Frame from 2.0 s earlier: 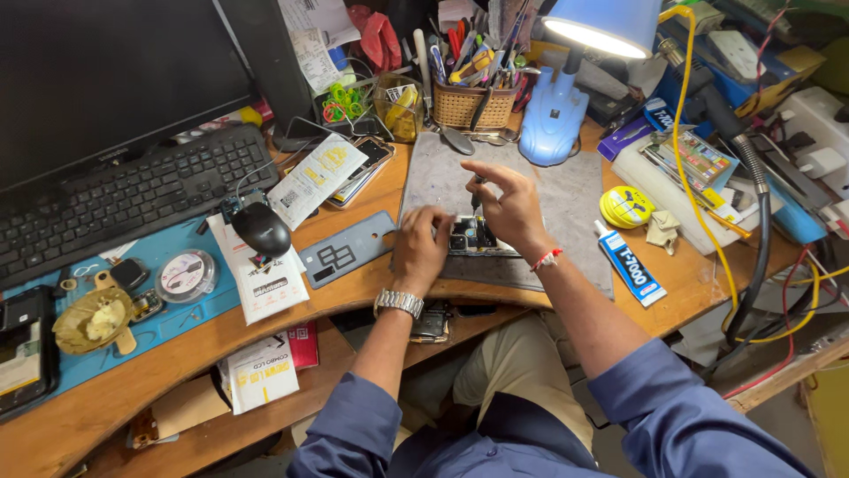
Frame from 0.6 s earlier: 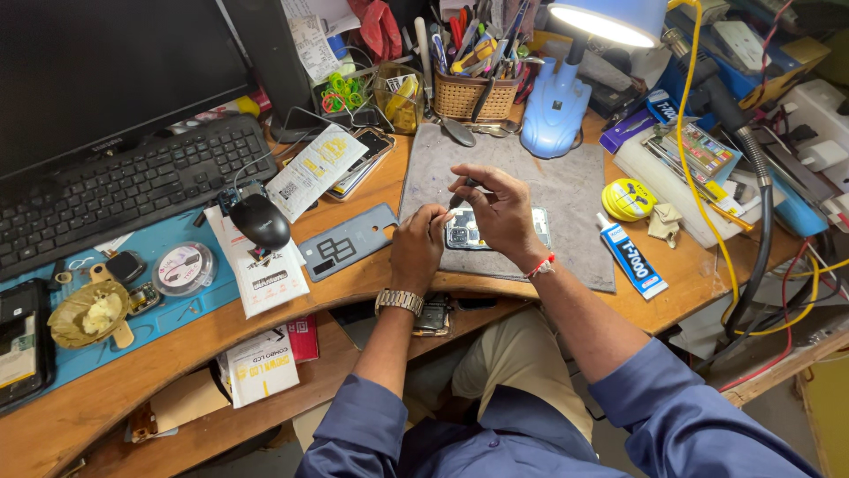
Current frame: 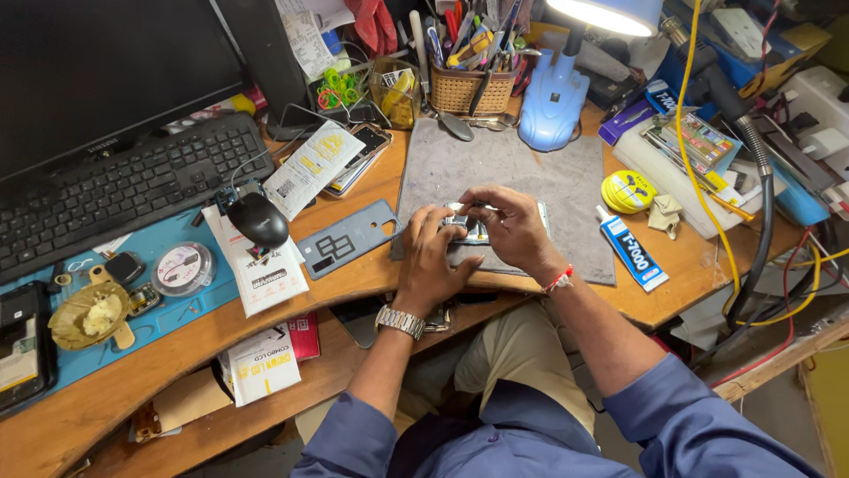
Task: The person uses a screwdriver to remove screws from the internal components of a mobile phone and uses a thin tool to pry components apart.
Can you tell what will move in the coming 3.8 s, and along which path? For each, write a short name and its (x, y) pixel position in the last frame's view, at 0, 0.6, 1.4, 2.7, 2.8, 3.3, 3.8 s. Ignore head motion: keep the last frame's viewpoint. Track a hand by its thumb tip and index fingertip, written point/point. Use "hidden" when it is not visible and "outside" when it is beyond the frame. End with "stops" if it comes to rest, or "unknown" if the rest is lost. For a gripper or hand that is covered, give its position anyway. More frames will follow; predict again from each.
left hand: (479, 261)/(461, 235) (478, 262)/(463, 240) (477, 260)/(457, 226) (474, 259)/(456, 224) (474, 258)/(456, 224) (439, 190)/(431, 180) (441, 181)/(436, 184)
right hand: (483, 209)/(467, 201) (480, 214)/(471, 209) (472, 220)/(464, 195) (472, 214)/(464, 189) (468, 216)/(462, 192) (465, 209)/(465, 190) (471, 208)/(460, 191)

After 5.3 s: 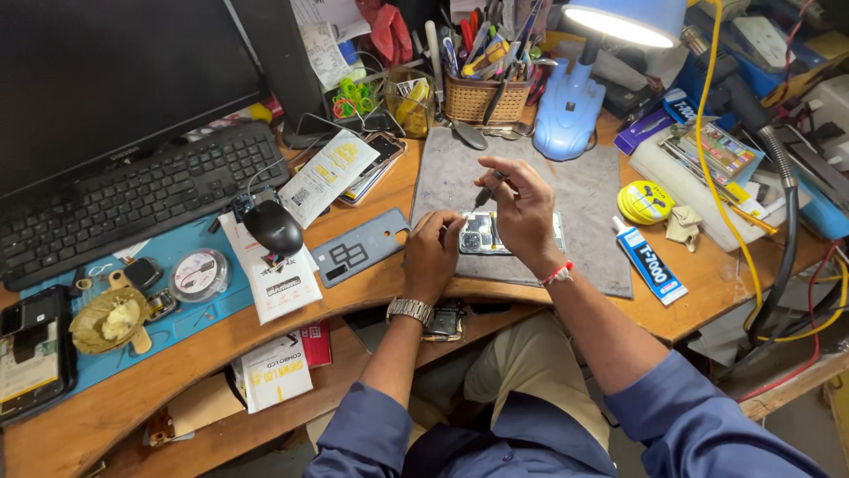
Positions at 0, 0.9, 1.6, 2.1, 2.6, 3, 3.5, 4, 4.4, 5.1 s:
small black precision screwdriver: (484, 195) (468, 193) (467, 206) (468, 210) (470, 213) (467, 211) (471, 211) (469, 211) stops
left hand: (459, 218)/(457, 220) (458, 214)/(450, 218) (476, 237)/(457, 224) (482, 243)/(458, 230) (476, 240)/(452, 208) (468, 235)/(448, 205) (452, 197)/(443, 194) (451, 195)/(447, 199) (443, 207)/(439, 210) (441, 213)/(443, 214)
right hand: (492, 178)/(482, 161) (472, 175)/(463, 161) (466, 196)/(457, 187) (471, 198)/(458, 188) (470, 201)/(461, 182) (468, 203)/(456, 175) (472, 201)/(460, 177) (465, 202)/(458, 179) (465, 201)/(452, 176) (470, 200)/(453, 174)

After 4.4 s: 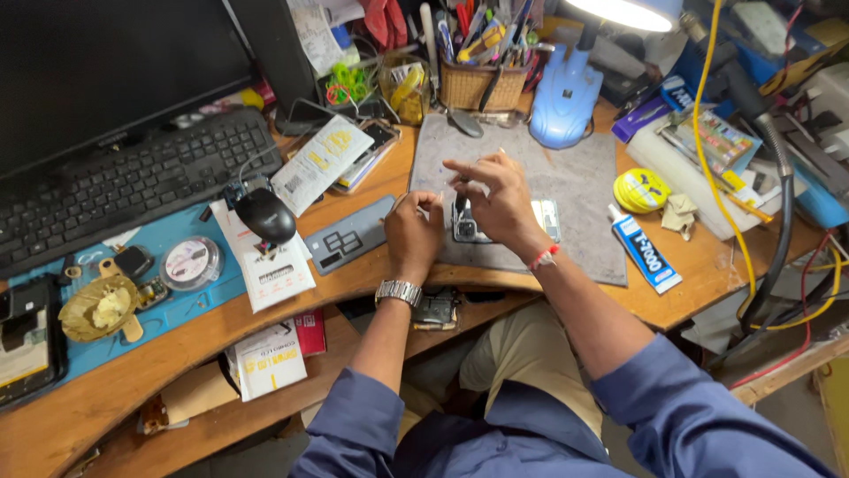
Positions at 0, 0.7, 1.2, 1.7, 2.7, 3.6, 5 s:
small black precision screwdriver: (460, 199) (458, 199) (459, 202) (480, 182) (478, 199) (489, 201) (506, 190)
left hand: (437, 196)/(433, 200) (435, 203)/(437, 203) (442, 201)/(441, 206) (459, 213)/(452, 214) (467, 215)/(462, 213) (493, 234)/(479, 213) (479, 211)/(471, 214)
right hand: (458, 190)/(445, 165) (464, 189)/(447, 163) (461, 189)/(443, 167) (489, 169)/(479, 145) (489, 189)/(476, 176) (494, 191)/(483, 167) (516, 179)/(515, 158)

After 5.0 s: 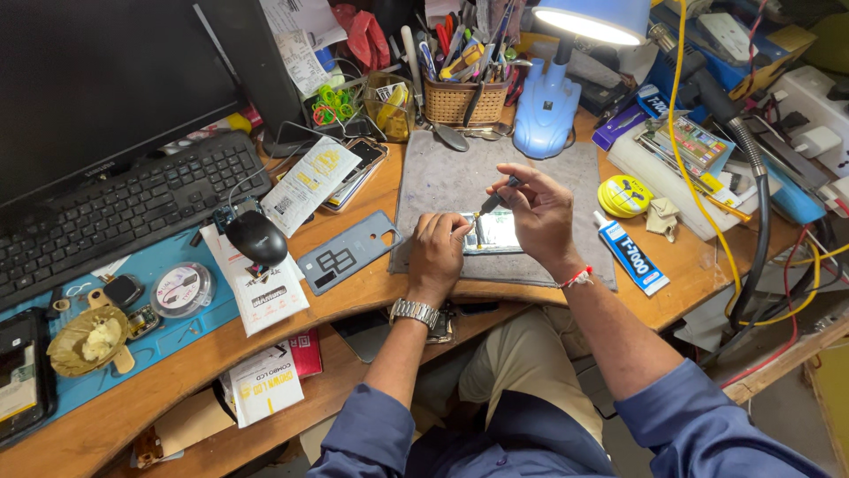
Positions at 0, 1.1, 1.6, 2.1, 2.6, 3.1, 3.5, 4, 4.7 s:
small black precision screwdriver: (494, 200) (479, 213) (479, 214) (479, 213) (478, 215) (481, 203) (483, 205) (483, 199) (486, 206)
left hand: (468, 223)/(461, 226) (485, 241)/(469, 220) (489, 243)/(470, 222) (490, 242)/(470, 222) (487, 243)/(468, 219) (458, 203)/(446, 192) (441, 151)/(432, 141) (438, 140)/(432, 145) (446, 205)/(442, 207)
right hand: (503, 190)/(500, 170) (488, 200)/(472, 194) (489, 201)/(475, 195) (485, 204)/(471, 189) (480, 205)/(468, 185) (484, 193)/(470, 167) stops

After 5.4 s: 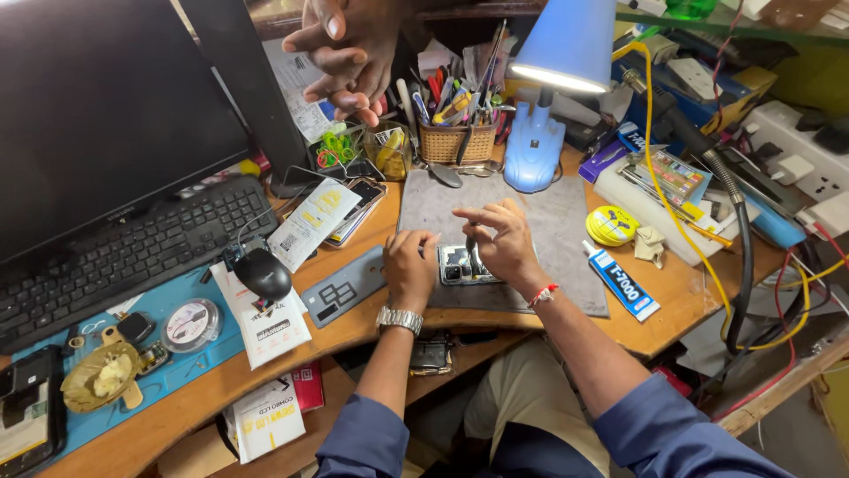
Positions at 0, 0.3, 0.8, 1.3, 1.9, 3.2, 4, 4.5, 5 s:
small black precision screwdriver: (471, 246) (471, 236) (475, 236) (452, 219) (444, 223) (448, 236) stops
left hand: (435, 238)/(431, 240) (428, 244)/(427, 238) (430, 242)/(427, 245) (437, 239)/(433, 241) (436, 241)/(430, 241) (420, 247)/(426, 239) (433, 238)/(430, 239) (429, 256)/(424, 261) (435, 261)/(427, 266)
right hand: (466, 229)/(456, 212) (472, 225)/(455, 201) (480, 225)/(469, 198) (461, 205)/(456, 185) (448, 210)/(438, 195) (446, 231)/(438, 210) (442, 227)/(431, 205) (439, 222)/(433, 204) (448, 221)/(434, 201)

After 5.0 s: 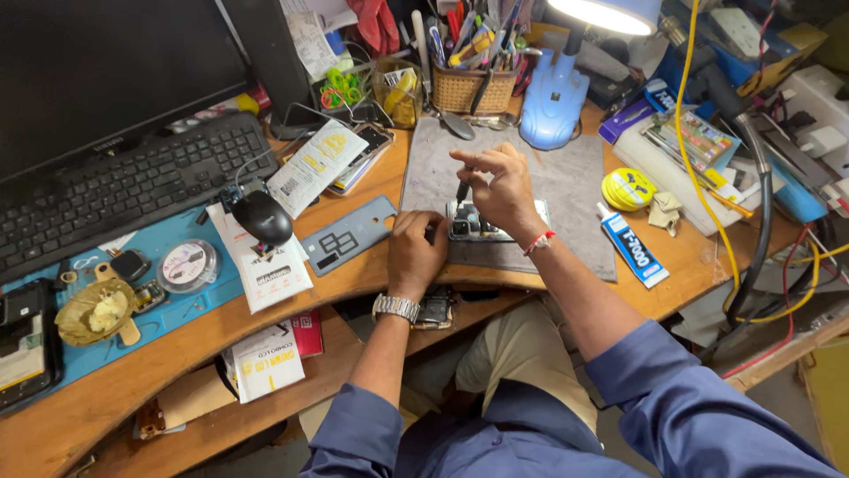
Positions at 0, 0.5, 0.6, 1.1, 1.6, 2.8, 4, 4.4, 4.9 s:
small black precision screwdriver: (462, 191) (467, 185) (476, 184) (478, 197) (466, 199) (456, 208) stops
left hand: (448, 219)/(440, 224) (443, 210)/(443, 210) (448, 214)/(449, 214) (461, 221)/(453, 222) (449, 221)/(446, 220) (465, 251)/(448, 229) stops
right hand: (465, 177)/(452, 155) (474, 181)/(452, 155) (481, 168)/(473, 147) (494, 178)/(485, 155) (479, 185)/(463, 174) (464, 195)/(449, 188) (456, 206)/(438, 181) (450, 205)/(437, 178) (456, 203)/(441, 182)

